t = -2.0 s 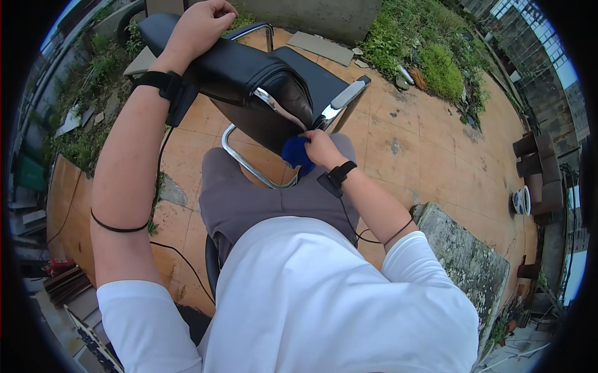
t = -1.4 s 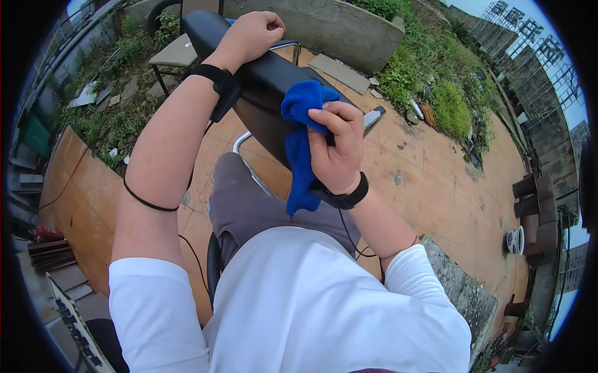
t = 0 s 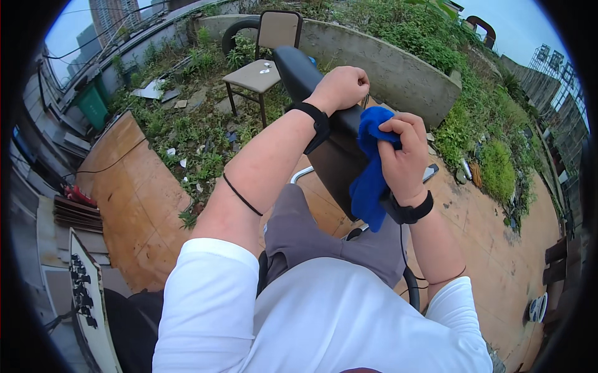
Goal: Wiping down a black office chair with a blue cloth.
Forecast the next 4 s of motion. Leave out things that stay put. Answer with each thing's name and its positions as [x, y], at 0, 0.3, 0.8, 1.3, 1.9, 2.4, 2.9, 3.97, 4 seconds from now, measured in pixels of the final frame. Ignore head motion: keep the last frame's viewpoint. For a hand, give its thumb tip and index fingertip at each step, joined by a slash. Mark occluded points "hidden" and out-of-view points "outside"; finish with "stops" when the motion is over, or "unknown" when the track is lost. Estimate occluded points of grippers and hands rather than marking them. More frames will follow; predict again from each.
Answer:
blue cloth: [371, 159] [363, 173] [364, 167] [368, 169] stops
right hand: [383, 136]/[386, 126] [376, 135]/[372, 123] [377, 136]/[374, 125] stops

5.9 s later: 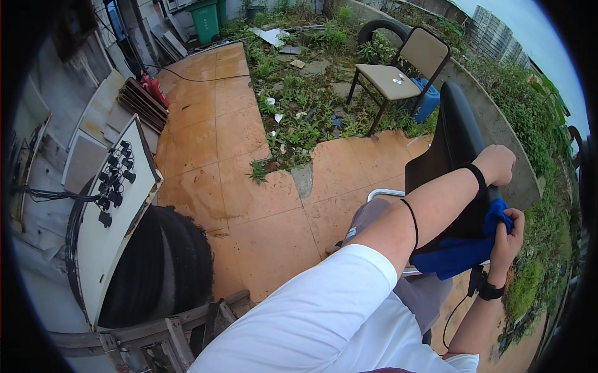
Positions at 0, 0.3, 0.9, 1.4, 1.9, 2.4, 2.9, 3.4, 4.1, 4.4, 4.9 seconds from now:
blue cloth: [477, 244] [475, 243] [473, 243] [474, 237] [472, 258] [458, 260] [455, 266] [481, 242] [500, 258] [516, 227] [471, 203]
left hand: [504, 172]/[506, 174] [504, 172]/[506, 173] [504, 171]/[506, 173] [503, 166]/[500, 161] [504, 169]/[500, 163] [503, 166]/[500, 161] [500, 164]/[497, 161] [499, 162]/[497, 159] [516, 168]/[513, 168] [506, 242]/[518, 212] [497, 169]/[496, 159]
right hand: [504, 224]/[507, 213] [505, 222]/[507, 213] [503, 226]/[506, 217] [481, 236]/[490, 236] [476, 258]/[481, 261] [465, 261]/[471, 257] [461, 261]/[467, 258] [476, 252]/[483, 250] [522, 227]/[530, 232] [537, 216]/[546, 219] [507, 208]/[516, 197]

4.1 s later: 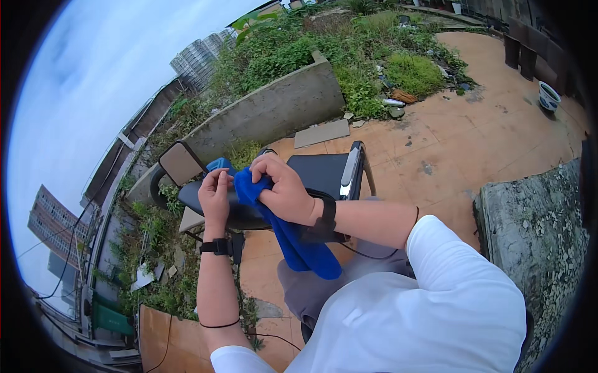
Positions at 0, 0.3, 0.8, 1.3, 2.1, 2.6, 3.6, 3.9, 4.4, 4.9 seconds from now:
blue cloth: [278, 219] [249, 202] [252, 220] [246, 211] [237, 207] [240, 209] [237, 210] [235, 213] [220, 214] [244, 232]
left hand: [223, 172]/[227, 170] [268, 208]/[248, 185] [224, 193]/[219, 189] [276, 222]/[258, 201] [275, 227]/[251, 207] [278, 225]/[254, 206] [275, 225]/[248, 204] [268, 227]/[247, 206] [237, 226]/[220, 203] [233, 220]/[224, 219]
right hand: [254, 189]/[256, 180] [235, 178]/[238, 165] [251, 191]/[245, 175] [261, 203]/[257, 193] [264, 199]/[257, 195] [266, 199]/[260, 195] [268, 197]/[261, 194] [263, 226]/[255, 197] [271, 223]/[263, 200] [269, 224]/[263, 200]

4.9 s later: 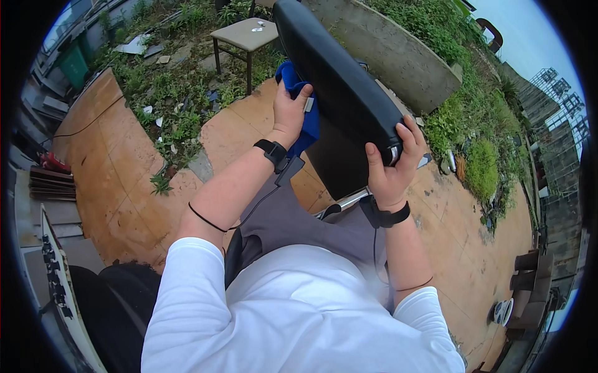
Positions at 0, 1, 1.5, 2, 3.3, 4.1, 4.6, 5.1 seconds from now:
blue cloth: [301, 104] [313, 106] [304, 123] [326, 126] [285, 49] [277, 58] [280, 67] [295, 113]
left hand: [310, 83]/[297, 71] [292, 84]/[316, 78] [286, 86]/[312, 85] [297, 58]/[322, 52] [302, 7]/[301, 4] [268, 4]/[269, 2] [271, 24]/[277, 29] [290, 71]/[295, 73]

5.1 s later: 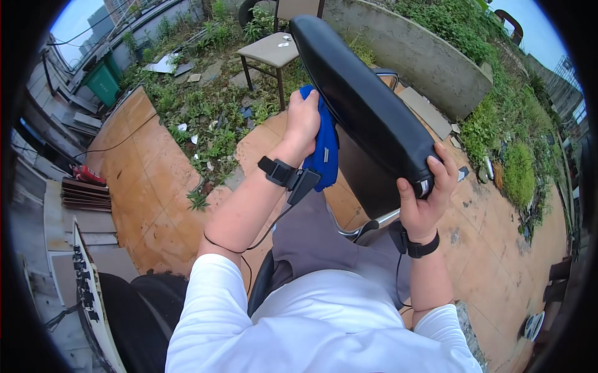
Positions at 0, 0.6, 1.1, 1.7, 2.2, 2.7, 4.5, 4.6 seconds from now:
blue cloth: [322, 135] [321, 150] [322, 129] [324, 124] [355, 167] [361, 181] [305, 84] [304, 80]
left hand: [314, 91]/[319, 93] [307, 105]/[313, 105] [311, 94]/[312, 93] [329, 113]/[322, 103] [363, 175]/[365, 164] [381, 203]/[383, 178] [304, 55]/[296, 42] [303, 52]/[295, 40]
right hand: [398, 179]/[430, 157] [393, 177]/[422, 155] [393, 177]/[421, 152] [404, 174]/[434, 150] [405, 173]/[436, 150] [405, 173]/[436, 150] [407, 187]/[445, 161] [407, 187]/[444, 161]

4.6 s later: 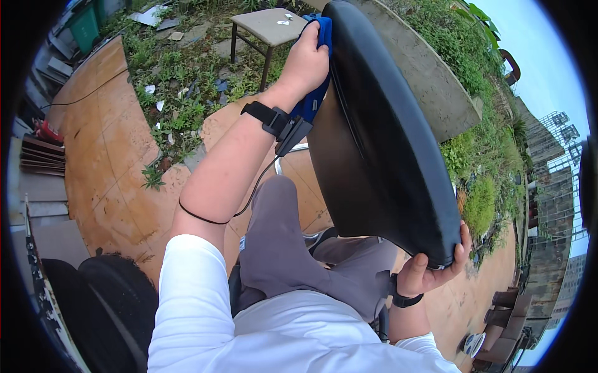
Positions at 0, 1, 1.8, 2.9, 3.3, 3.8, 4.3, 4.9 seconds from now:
blue cloth: [315, 79] [314, 60] [416, 202] [290, 24] [288, 10] [330, 33] [445, 200] [416, 199]
left hand: [326, 46]/[320, 27] [333, 10]/outside [406, 234]/[424, 228] outside outside [350, 16]/[350, 18] [430, 257]/[445, 244] [435, 181]/[441, 162]
right hand: [418, 258]/[461, 244] [409, 263]/[454, 247] [398, 259]/[446, 248] [392, 259]/[436, 248] [388, 261]/[435, 253] [397, 253]/[450, 241] [409, 253]/[456, 250] [426, 267]/[461, 240]

